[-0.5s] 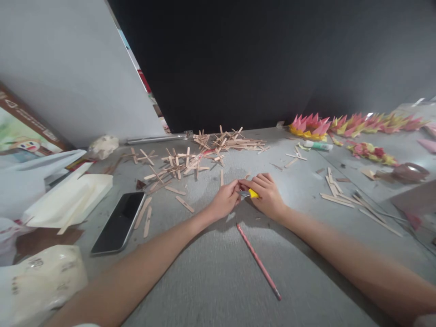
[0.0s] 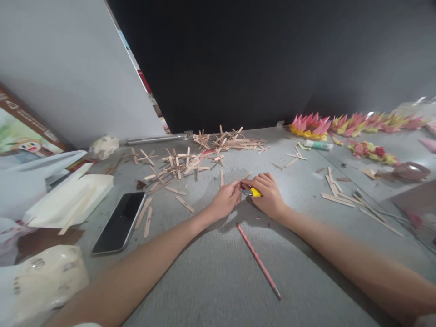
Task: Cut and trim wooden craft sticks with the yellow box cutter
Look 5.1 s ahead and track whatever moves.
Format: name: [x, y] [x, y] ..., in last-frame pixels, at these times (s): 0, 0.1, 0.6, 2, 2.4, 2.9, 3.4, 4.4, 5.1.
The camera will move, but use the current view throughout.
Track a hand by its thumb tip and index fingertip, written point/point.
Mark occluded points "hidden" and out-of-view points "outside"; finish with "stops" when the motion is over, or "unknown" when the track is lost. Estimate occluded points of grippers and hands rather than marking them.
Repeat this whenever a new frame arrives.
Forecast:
yellow and black box cutter: [255, 192] [255, 192] [255, 188] [251, 188] [254, 188] [254, 189] [252, 190] [262, 179] [254, 196]
wooden craft stick: [244, 182] [244, 182] [244, 181] [242, 184] [243, 182] [243, 180] [244, 180] [233, 171] [238, 172]
left hand: [241, 189]/[244, 193] [241, 190]/[244, 194] [242, 187]/[242, 195] [243, 189]/[242, 197] [242, 188]/[242, 195] [242, 188]/[244, 193] [242, 191]/[242, 198] [234, 175]/[235, 186] [236, 179]/[237, 187]
right hand: [255, 190]/[239, 183] [254, 190]/[239, 184] [250, 187]/[243, 185] [246, 188]/[246, 188] [246, 186]/[246, 185] [246, 187]/[244, 184] [248, 188]/[244, 188] [256, 174]/[256, 173] [243, 182]/[246, 190]

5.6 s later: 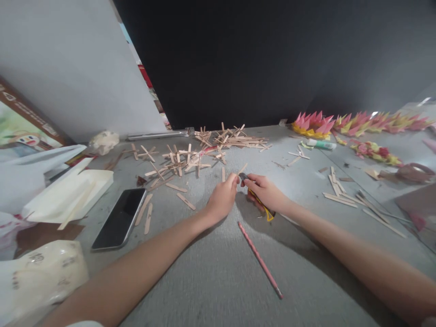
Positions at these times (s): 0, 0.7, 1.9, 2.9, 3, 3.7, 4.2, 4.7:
yellow and black box cutter: [258, 197] [254, 203] [256, 204] [256, 187] [253, 190] [259, 188] [259, 185] [253, 187]
left hand: [237, 180]/[238, 187] [238, 177]/[237, 189] [239, 177]/[237, 190] [241, 178]/[240, 190] [243, 179]/[241, 191] [245, 182]/[246, 192] [245, 182]/[241, 194] [245, 186]/[242, 194]
right hand: [243, 181]/[245, 189] [240, 183]/[244, 189] [241, 183]/[241, 189] [250, 185]/[242, 178] [250, 188]/[239, 177] [248, 185]/[243, 183] [245, 183]/[245, 182] [253, 190]/[245, 183]

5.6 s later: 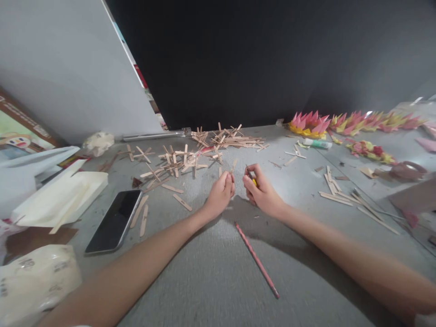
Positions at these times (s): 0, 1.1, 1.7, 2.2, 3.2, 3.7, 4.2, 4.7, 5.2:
yellow and black box cutter: [253, 181] [255, 203] [257, 203] [262, 182] [256, 185] [250, 186] [248, 186] [243, 194] [251, 188]
wooden craft stick: [232, 168] [240, 171] [240, 174] [241, 173] [245, 178] [241, 183] [241, 184] [233, 172] [234, 169]
left hand: [232, 174]/[233, 186] [237, 178]/[236, 190] [239, 178]/[238, 192] [238, 179]/[236, 192] [241, 183]/[237, 195] [240, 185]/[236, 196] [240, 186]/[236, 196] [231, 174]/[230, 188] [232, 176]/[232, 189]
right hand: [242, 178]/[244, 179] [238, 180]/[241, 192] [241, 179]/[243, 191] [247, 173]/[249, 175] [247, 183]/[244, 182] [252, 187]/[243, 184] [252, 186]/[244, 184] [244, 193]/[238, 193] [239, 180]/[242, 192]

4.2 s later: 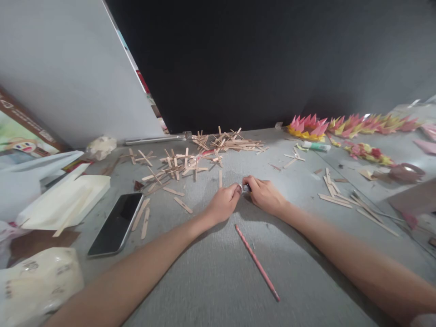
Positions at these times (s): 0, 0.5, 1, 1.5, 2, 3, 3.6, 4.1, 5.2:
yellow and black box cutter: [248, 188] [243, 196] [251, 190] [257, 208] [259, 211] [257, 212] [259, 212] [262, 209] [256, 202]
wooden craft stick: [241, 186] [233, 175] [234, 171] [238, 180] [238, 181] [239, 178] [242, 178] [240, 180] [235, 172]
left hand: [240, 189]/[237, 199] [231, 177]/[231, 191] [232, 179]/[232, 191] [237, 182]/[237, 192] [237, 184]/[237, 194] [238, 185]/[237, 194] [238, 184]/[237, 195] [239, 180]/[240, 193] [234, 178]/[234, 189]
right hand: [252, 189]/[244, 187] [244, 195]/[239, 195] [239, 183]/[243, 194] [239, 183]/[242, 193] [239, 184]/[242, 193] [238, 184]/[243, 194] [237, 186]/[242, 194] [240, 185]/[243, 193] [240, 185]/[233, 177]

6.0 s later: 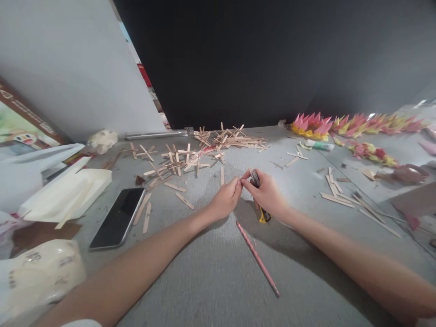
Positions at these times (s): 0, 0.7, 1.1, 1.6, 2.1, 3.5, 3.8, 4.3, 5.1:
yellow and black box cutter: [260, 195] [257, 200] [257, 205] [258, 200] [258, 200] [257, 207] stops
wooden craft stick: [244, 176] [244, 174] [235, 170] [243, 174] [248, 179] [245, 173] [244, 175] [245, 175] [240, 172]
left hand: [243, 182]/[240, 193] [242, 181]/[240, 191] [235, 174]/[234, 186] [239, 179]/[237, 191] [242, 184]/[239, 194] [241, 182]/[239, 192] [241, 182]/[239, 192] [239, 183]/[238, 192] [240, 176]/[237, 189]
right hand: [242, 180]/[244, 183] [242, 183]/[243, 185] [235, 188]/[240, 191] [242, 180]/[245, 185] [241, 182]/[244, 184] [243, 184]/[244, 193] [242, 184]/[245, 193] [240, 185]/[244, 194] [246, 182]/[245, 191]

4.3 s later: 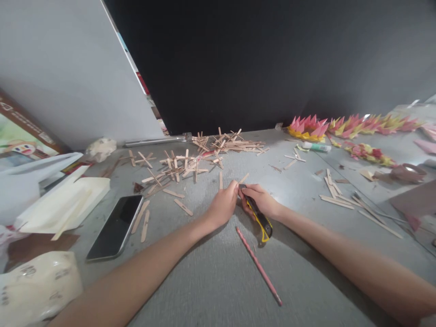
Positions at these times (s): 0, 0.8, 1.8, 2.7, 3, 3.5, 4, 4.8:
wooden craft stick: [243, 180] [238, 177] [236, 174] [233, 175] [234, 174] [242, 178] [243, 182] [243, 182]

